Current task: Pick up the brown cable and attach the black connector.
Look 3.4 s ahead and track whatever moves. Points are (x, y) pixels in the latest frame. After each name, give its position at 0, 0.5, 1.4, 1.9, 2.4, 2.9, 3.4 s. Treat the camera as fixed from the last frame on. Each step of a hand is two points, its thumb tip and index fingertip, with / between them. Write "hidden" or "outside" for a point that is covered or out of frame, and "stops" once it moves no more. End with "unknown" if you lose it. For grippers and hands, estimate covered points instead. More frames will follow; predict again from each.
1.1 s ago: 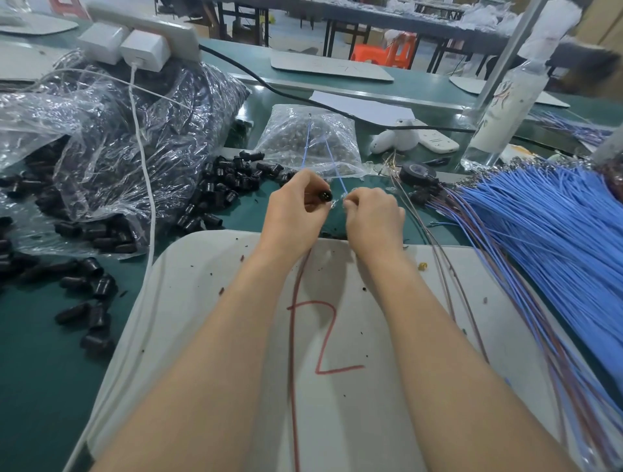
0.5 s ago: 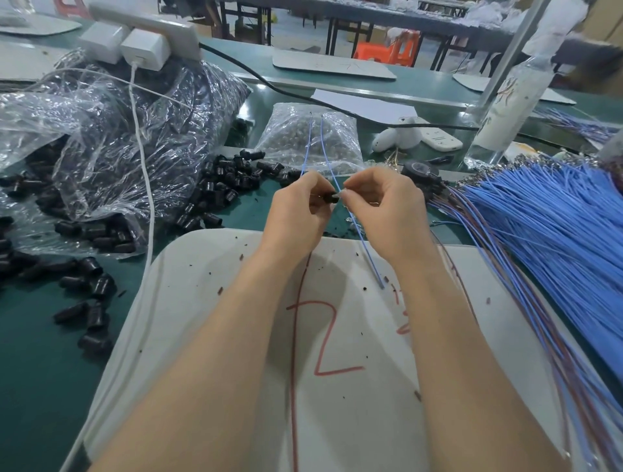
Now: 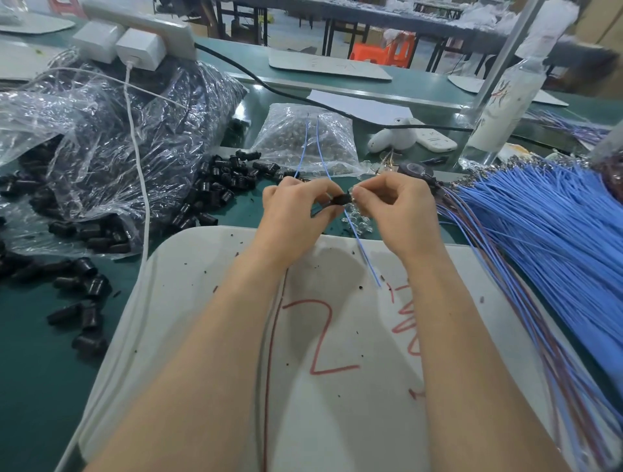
black connector: (341, 200) (343, 203) (332, 195) (342, 199) (347, 197) (343, 198) (361, 110)
brown cable paired with a blue wire: (273, 326) (275, 329) hidden hidden hidden hidden (310, 302)
left hand: (343, 202)/(347, 194) (346, 206)/(348, 200) (328, 203)/(337, 193) (338, 207)/(348, 197) (350, 205)/(354, 197) (342, 205)/(346, 200) (367, 123)/(364, 119)
right hand: (355, 190)/(353, 191) (353, 192)/(353, 192) (349, 189)/(348, 184) (360, 198)/(356, 195) (366, 184)/(364, 182) (353, 187)/(352, 195) (366, 154)/(314, 176)

